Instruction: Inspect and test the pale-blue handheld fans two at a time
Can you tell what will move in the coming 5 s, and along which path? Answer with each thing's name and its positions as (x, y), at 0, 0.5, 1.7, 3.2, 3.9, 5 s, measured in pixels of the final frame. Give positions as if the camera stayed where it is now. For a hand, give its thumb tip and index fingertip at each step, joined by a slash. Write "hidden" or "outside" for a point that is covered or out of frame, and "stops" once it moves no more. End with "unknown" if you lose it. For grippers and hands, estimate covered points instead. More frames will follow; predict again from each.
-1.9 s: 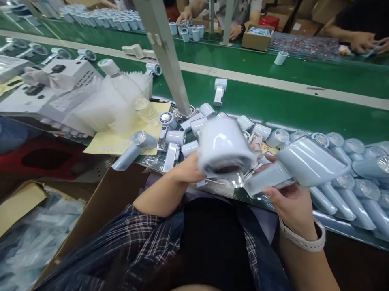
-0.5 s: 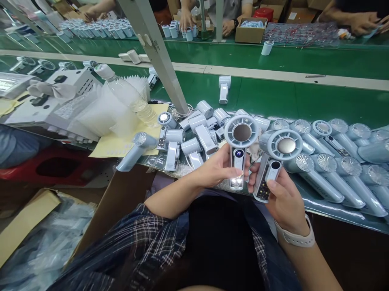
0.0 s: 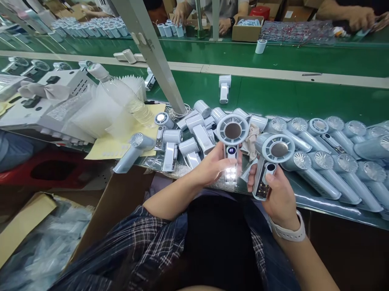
pale-blue handheld fan: (232, 145) (236, 145) (227, 161) (242, 123) (252, 130) hidden
pale-blue handheld fan: (272, 162) (277, 158) (293, 179) (287, 129) (295, 133) hidden
left hand: (242, 160)/(236, 149) (246, 166)/(238, 150) (227, 182)/(227, 160) (239, 117)/(249, 128) (249, 129)/(244, 133) unknown
right hand: (265, 171)/(259, 166) (271, 169)/(262, 164) (280, 207)/(268, 187) (302, 120)/(268, 134) (310, 130)/(301, 122) unknown

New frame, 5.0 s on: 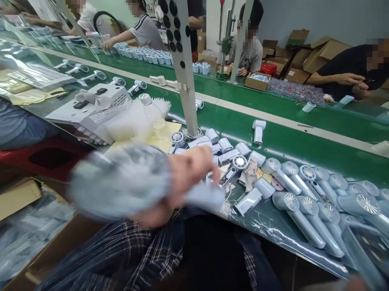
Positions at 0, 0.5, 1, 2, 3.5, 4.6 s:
pale-blue handheld fan: hidden (140, 114) (250, 171) hidden hidden hidden
pale-blue handheld fan: (207, 152) (207, 152) (206, 150) (204, 146) (202, 145) (204, 155)
pale-blue handheld fan: (258, 131) (258, 131) (258, 131) (258, 131) (235, 139) (235, 147)
white charging cable: (227, 192) (227, 192) (227, 192) (227, 192) (216, 196) (220, 203)

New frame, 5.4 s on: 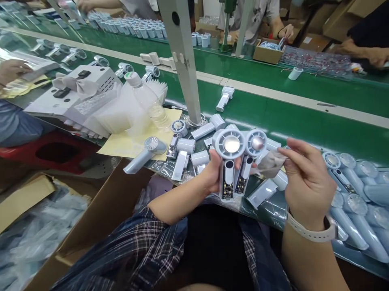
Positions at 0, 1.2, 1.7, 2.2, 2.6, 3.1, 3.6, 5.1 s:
pale-blue handheld fan: (229, 158) (241, 181) (233, 177) (237, 166) (241, 158) (244, 154) (241, 154) (233, 151)
pale-blue handheld fan: (250, 155) (259, 194) (255, 185) (298, 164) (300, 168) (280, 166) (281, 169) (269, 171)
small whitish wiping cloth: (271, 162) (265, 166) (256, 149) (265, 144) stops
left hand: (210, 149)/(235, 170) (233, 165)/(246, 197) (219, 160)/(235, 190) unknown
right hand: (283, 157)/(274, 150) (250, 177)/(232, 143) (250, 136)/(242, 145) (258, 186)/(265, 166) (284, 185)/(283, 175) (272, 184)/(272, 174) (269, 185)/(267, 176) (282, 176)/(258, 174)

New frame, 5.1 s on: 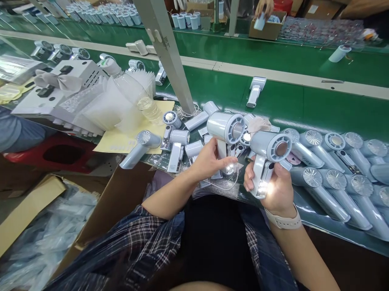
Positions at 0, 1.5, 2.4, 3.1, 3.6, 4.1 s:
pale-blue handheld fan: (226, 139) (251, 147) (242, 148) (245, 178) (79, 206) (130, 97)
pale-blue handheld fan: (268, 158) (289, 158) (284, 161) (292, 195) (340, 198) outside
left hand: (240, 159)/(226, 144) (243, 169)/(242, 152) (241, 154)/(244, 146) (245, 175)/(252, 163) (207, 164)/(209, 150) (189, 111)/(188, 105)
right hand: (277, 160)/(253, 161) (302, 166)/(274, 157) (294, 163)/(276, 161) (266, 188)/(274, 168) unknown

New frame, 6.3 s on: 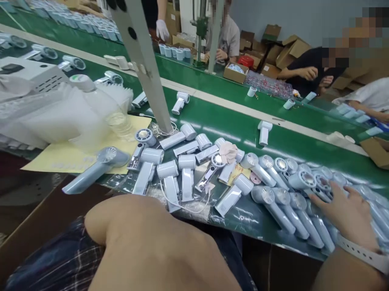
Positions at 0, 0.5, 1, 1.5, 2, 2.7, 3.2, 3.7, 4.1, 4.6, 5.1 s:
pale-blue handheld fan: (97, 168) (107, 166) (129, 155) (155, 158) (157, 158) (156, 161) (162, 167) (183, 168) (194, 168) (201, 166) (195, 171)
pale-blue handheld fan: (264, 132) (250, 133) (229, 134) (192, 137) (197, 145) (199, 148) (201, 152) (238, 171) (248, 175) (240, 174) (237, 180)
white charging cable: (188, 210) (188, 210) (188, 210) (193, 212) (179, 218) (175, 216) (182, 213) (188, 207) stops

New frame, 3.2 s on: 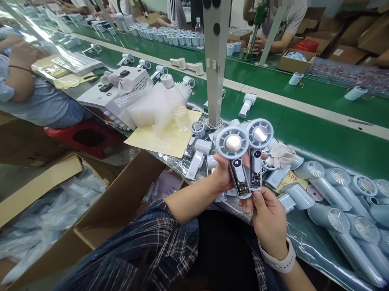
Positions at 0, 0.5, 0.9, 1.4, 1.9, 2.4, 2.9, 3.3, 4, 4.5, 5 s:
pale-blue handheld fan: (235, 157) (249, 160) (261, 162) (262, 161) (254, 165) (257, 161) (245, 170) (233, 164) (247, 183) (241, 193) hidden
pale-blue handheld fan: (258, 149) (299, 178) (317, 187) (303, 182) (297, 188) (299, 178) (271, 174) (252, 170) (263, 197) (263, 197) hidden
small whitish wiping cloth: (281, 154) (281, 154) (281, 154) (281, 154) (281, 154) (281, 154) (281, 154) (277, 154) (252, 169) (258, 173) (257, 149)
white charging cable: (240, 206) (247, 202) (247, 202) (247, 202) (247, 202) (247, 202) hidden hidden hidden hidden hidden
left hand: (214, 155)/(243, 167) (256, 173)/(257, 168) (275, 193)/(266, 169) (269, 191)/(265, 174) (266, 181)/(261, 175) (266, 178)/(260, 168) (237, 163)/(251, 178) (220, 150)/(237, 175) (248, 167)/(248, 194) (246, 161)/(250, 193) unknown
right hand: (254, 187)/(248, 201) (275, 194)/(279, 182) (298, 203)/(294, 190) (289, 197)/(284, 185) (294, 199)/(282, 188) (292, 191)/(282, 181) (267, 183)/(268, 165) (291, 152)/(286, 153) (244, 174)/(238, 163) (248, 161)/(237, 159) (243, 133)/(245, 148)

